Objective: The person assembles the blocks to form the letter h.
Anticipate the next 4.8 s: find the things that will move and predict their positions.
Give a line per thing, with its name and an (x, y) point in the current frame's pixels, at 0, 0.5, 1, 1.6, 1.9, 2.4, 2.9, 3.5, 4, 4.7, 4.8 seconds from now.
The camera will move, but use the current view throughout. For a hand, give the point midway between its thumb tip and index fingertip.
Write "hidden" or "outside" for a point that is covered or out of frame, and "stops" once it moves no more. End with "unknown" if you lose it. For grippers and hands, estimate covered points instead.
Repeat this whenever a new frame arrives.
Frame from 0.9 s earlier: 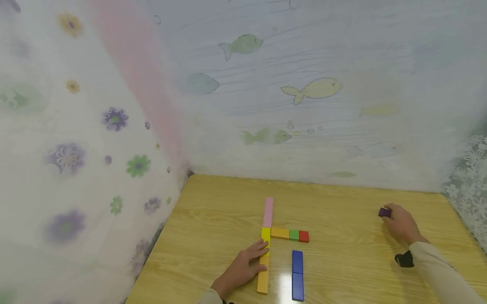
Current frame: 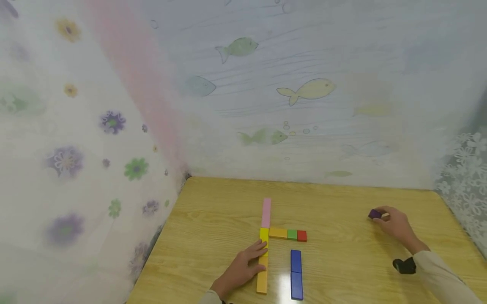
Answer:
small purple block: (375, 215) (366, 215) (356, 214) (343, 219) (338, 222) (330, 224) (321, 229) (311, 234) (304, 239) (299, 244) (298, 244)
right hand: (372, 215) (362, 216) (353, 215) (340, 219) (335, 222) (326, 225) (318, 229) (307, 236) (301, 240) (294, 245) (294, 245)

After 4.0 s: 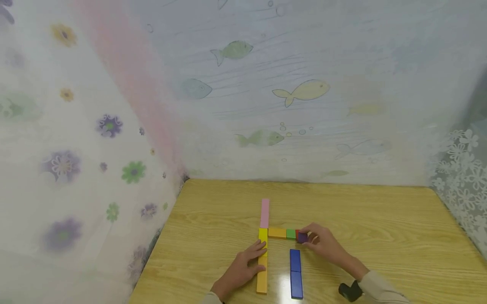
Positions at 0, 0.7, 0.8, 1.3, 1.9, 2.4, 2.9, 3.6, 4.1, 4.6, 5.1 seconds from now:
small purple block: (302, 238) (297, 243) (297, 243) (294, 244) (295, 247) (295, 247) (295, 248) (300, 244) stops
right hand: (299, 239) (293, 244) (292, 244) (291, 244) (292, 248) (292, 252) (290, 273) (294, 273) (296, 270) (296, 269) unknown

